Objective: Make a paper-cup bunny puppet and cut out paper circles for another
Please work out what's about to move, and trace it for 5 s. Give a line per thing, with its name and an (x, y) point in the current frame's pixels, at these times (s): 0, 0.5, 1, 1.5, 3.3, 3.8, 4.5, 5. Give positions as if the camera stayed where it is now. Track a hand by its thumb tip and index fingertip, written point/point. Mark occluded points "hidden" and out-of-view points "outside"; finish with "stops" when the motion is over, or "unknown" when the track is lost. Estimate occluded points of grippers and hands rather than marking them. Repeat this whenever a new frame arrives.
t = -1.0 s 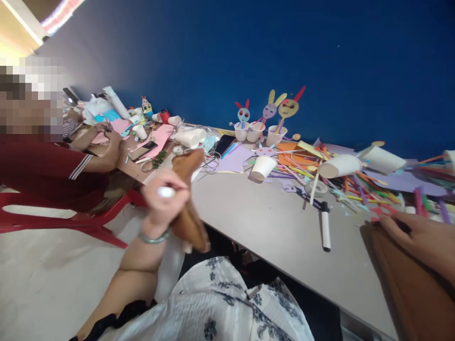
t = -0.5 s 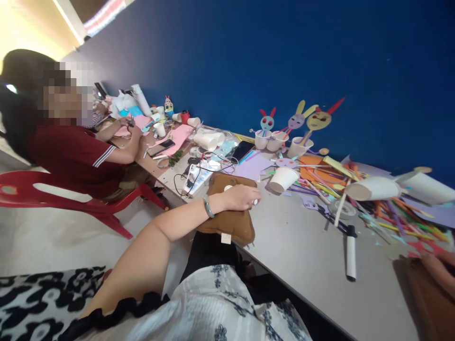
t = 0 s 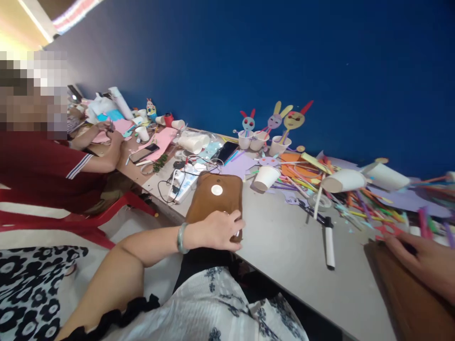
small brown hot water bag: (215, 207) (212, 198) stops
yellow glue stick: (237, 232) (234, 215) (283, 204) (272, 209) hidden (289, 197) (288, 202) (299, 209)
black-handled scissors: (314, 215) (314, 215) (316, 216) (322, 218) (421, 188) (320, 212) (336, 218) (334, 225)
white paper-wrapped straw: (318, 201) (318, 201) (325, 189) (314, 192) stops
left hand: (240, 243)/(236, 227) (237, 233)/(234, 223) (294, 198)/(296, 202) (283, 205)/(281, 208) (284, 203)/(279, 206) (300, 203)/(303, 200) (300, 197)/(297, 199) (310, 206)/(291, 206)

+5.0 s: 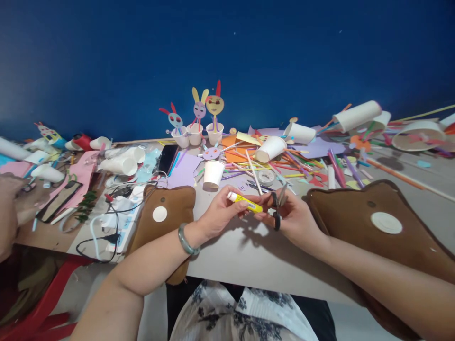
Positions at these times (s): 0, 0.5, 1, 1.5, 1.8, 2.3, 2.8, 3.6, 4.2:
yellow glue stick: (245, 203) (246, 204) (246, 205) (229, 192) (231, 192) (239, 199) stops
black-handled scissors: (278, 205) (287, 191) (278, 196) (281, 200) (264, 200) (260, 207) stops
left hand: (251, 201)/(239, 200) (251, 206)/(245, 199) (252, 211)/(251, 196) (238, 190)/(243, 182) (232, 191)/(242, 187) (240, 204)/(244, 202) (241, 204)/(243, 206) (242, 204)/(239, 208) (243, 204)/(245, 203)
right hand: (253, 220)/(271, 208) (256, 207)/(269, 210) (253, 220)/(265, 221) (254, 211)/(268, 210) (260, 212)/(276, 201) (255, 220)/(271, 207) (255, 221)/(274, 211) (256, 224)/(272, 211) (256, 223)/(273, 215)

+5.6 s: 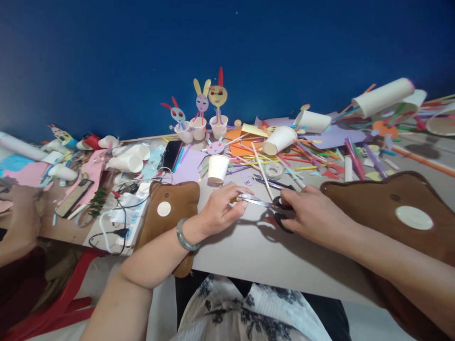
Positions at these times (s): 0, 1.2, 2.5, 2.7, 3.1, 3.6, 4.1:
yellow glue stick: (241, 198) (241, 197) (239, 196) (239, 196) (240, 194) (225, 190) (221, 184)
black-handled scissors: (269, 206) (283, 190) (269, 204) (271, 204) (272, 192) stops
left hand: (248, 201)/(253, 198) (246, 200)/(251, 196) (243, 197)/(250, 194) (243, 198)/(249, 195) (245, 197)/(248, 194) (245, 194)/(235, 185) (248, 193)/(231, 186)
right hand: (280, 213)/(289, 211) (275, 194)/(296, 194) (267, 211)/(285, 210) (274, 209)/(285, 209) (281, 201)/(293, 201) (280, 201)/(292, 200) (279, 193)/(295, 194)

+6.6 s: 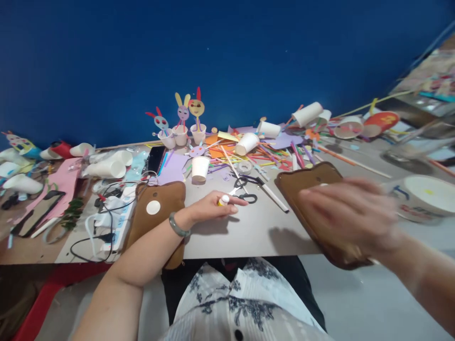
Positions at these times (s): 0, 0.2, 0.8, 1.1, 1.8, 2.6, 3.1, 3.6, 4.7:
yellow glue stick: (223, 201) (218, 193) (219, 188) (221, 188) (236, 168) (225, 167) (241, 164) hidden (236, 182)
small purple paper cutout: hidden hidden hidden hidden hidden hidden (226, 176) (223, 181) (216, 177)
left hand: (240, 211)/(248, 205) (236, 200)/(240, 198) (229, 189)/(231, 180) (232, 190)/(233, 178) (213, 186)/(215, 187) (234, 211)/(231, 206) (224, 179)/(225, 182) (227, 181)/(220, 186) (222, 176)/(214, 180)

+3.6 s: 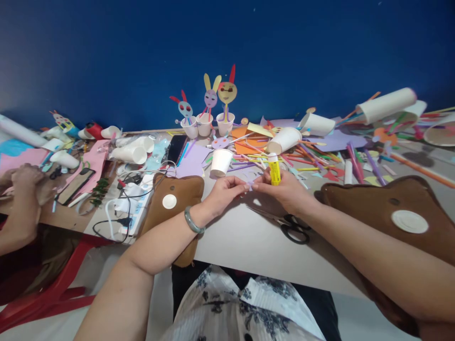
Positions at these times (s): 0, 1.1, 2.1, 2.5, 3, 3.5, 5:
small purple paper cutout: (250, 186) (242, 180) (253, 191) (254, 194) stops
left hand: (255, 185)/(244, 188) (249, 179)/(238, 182) (246, 194)/(247, 189) (250, 202)/(249, 202) stops

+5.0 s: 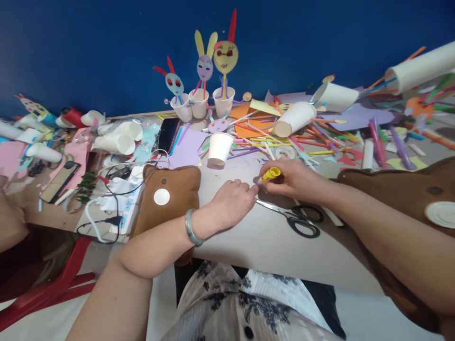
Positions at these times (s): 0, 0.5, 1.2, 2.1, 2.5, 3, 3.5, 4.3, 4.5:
yellow glue stick: (269, 175) (271, 181) (277, 180) (271, 156) (270, 170) (272, 170) (270, 175) stops
small purple paper cutout: (257, 185) (256, 186) (259, 186) (253, 185) (251, 185) (251, 185) (254, 191) (257, 175) (258, 153)
left hand: (253, 197)/(251, 192) (254, 197)/(250, 193) (253, 197)/(253, 189) (252, 195)/(247, 197) (246, 191)/(246, 188) (247, 189)/(249, 184) (253, 193)/(248, 188) (255, 177)/(242, 171) (227, 153)/(218, 148)
right hand: (264, 183)/(264, 180) (262, 186)/(259, 184) (268, 185)/(265, 184) (271, 164)/(273, 150) (261, 176)/(269, 164) (266, 175)/(259, 159) (270, 178)/(269, 178) (271, 181)/(265, 186) (254, 153)/(261, 156)

